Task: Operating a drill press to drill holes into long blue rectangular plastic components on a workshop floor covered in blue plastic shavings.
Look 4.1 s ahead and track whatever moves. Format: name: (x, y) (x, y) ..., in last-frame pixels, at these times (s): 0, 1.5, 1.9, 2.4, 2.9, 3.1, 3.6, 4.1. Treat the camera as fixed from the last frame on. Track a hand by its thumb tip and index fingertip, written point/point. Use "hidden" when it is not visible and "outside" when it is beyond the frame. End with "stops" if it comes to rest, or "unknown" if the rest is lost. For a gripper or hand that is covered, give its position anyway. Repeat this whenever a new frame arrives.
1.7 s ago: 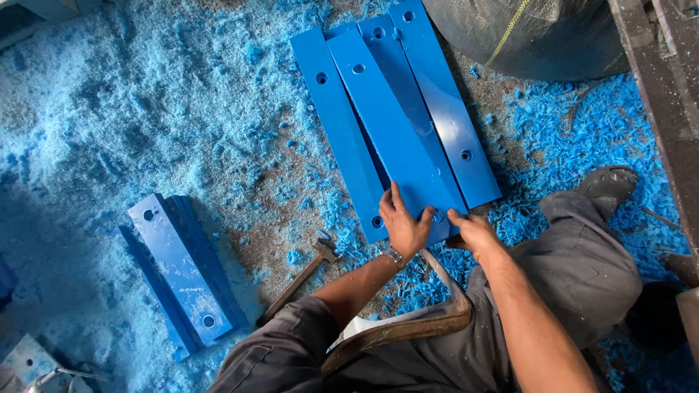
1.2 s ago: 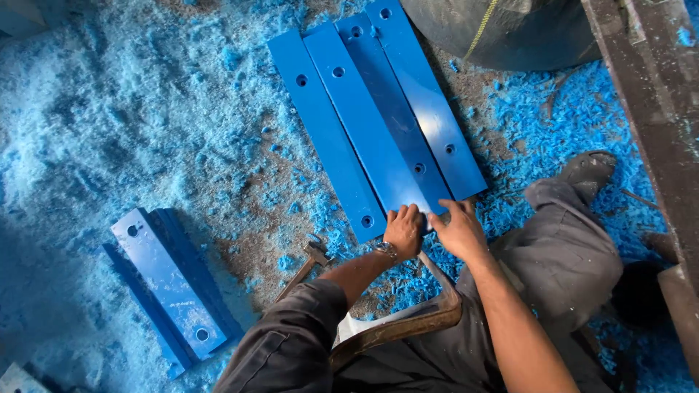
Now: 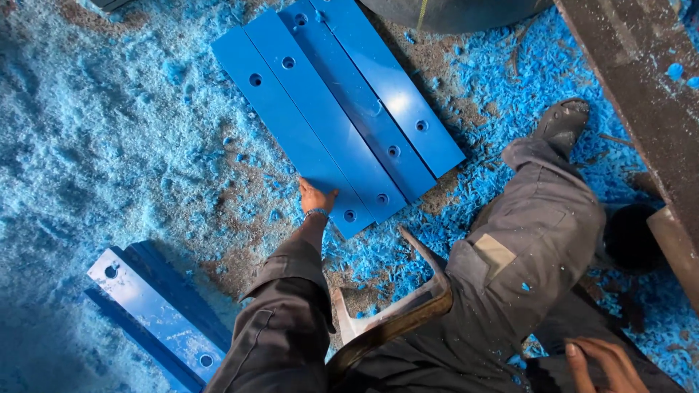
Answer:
left hand: (337, 191)/(296, 177) outside outside outside outside outside outside (491, 303)/(497, 279)
right hand: (571, 343)/(574, 341) outside outside outside outside outside outside outside

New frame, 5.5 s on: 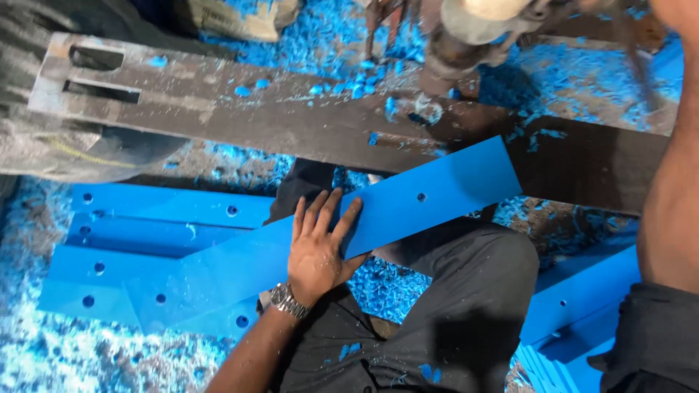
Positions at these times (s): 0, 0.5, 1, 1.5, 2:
long blue plastic plank: (333, 233) (342, 205) (353, 160) (339, 166) (334, 173)
metal drill press feed lever: (633, 55) (577, 70) (579, 69) (578, 69) (585, 64)
left hand: (365, 256)/(356, 199) (375, 232)/(377, 169) (398, 173)/(391, 105) (383, 173)/(377, 107) (385, 171)/(376, 108)
right hand: (632, 14)/outside (556, 67)/(551, 103) (559, 74)/(556, 102) (561, 77)/(553, 98) (563, 78)/(552, 95)

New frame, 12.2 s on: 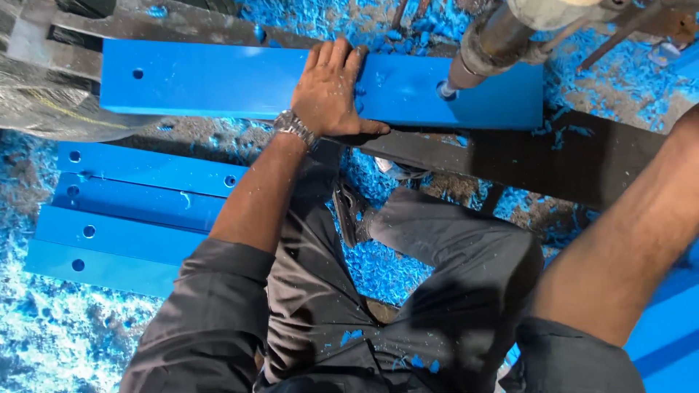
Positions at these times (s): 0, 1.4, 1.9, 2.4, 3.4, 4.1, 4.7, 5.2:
long blue plastic plank: (322, 85) (324, 90) (329, 94) (323, 95) (324, 236) (350, 230) (492, 215) (380, 254)
left hand: (386, 136)/(359, 49) (388, 132)/(358, 45) (388, 134)/(353, 48) (386, 138)/(354, 57) (350, 278)/(369, 227) (368, 326)/(360, 296) (348, 306)/(331, 259) (249, 286)/(230, 271)

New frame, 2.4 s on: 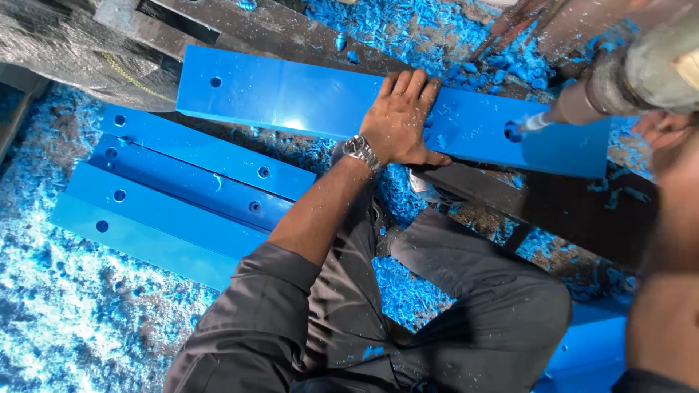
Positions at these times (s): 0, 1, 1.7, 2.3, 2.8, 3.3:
long blue plastic plank: (393, 111) (367, 250) (391, 248) (585, 278) (421, 280) (365, 221)
left hand: (447, 165)/(432, 80) (385, 296)/(421, 253) (392, 346)/(389, 315) (400, 332)/(386, 281) (289, 287)/(268, 267) (243, 242)/(216, 235)
right hand: outside (491, 292)/(508, 293) (443, 252)/(457, 262) (691, 381)/(653, 306) (532, 293)/(522, 268) (447, 221)/(432, 221)

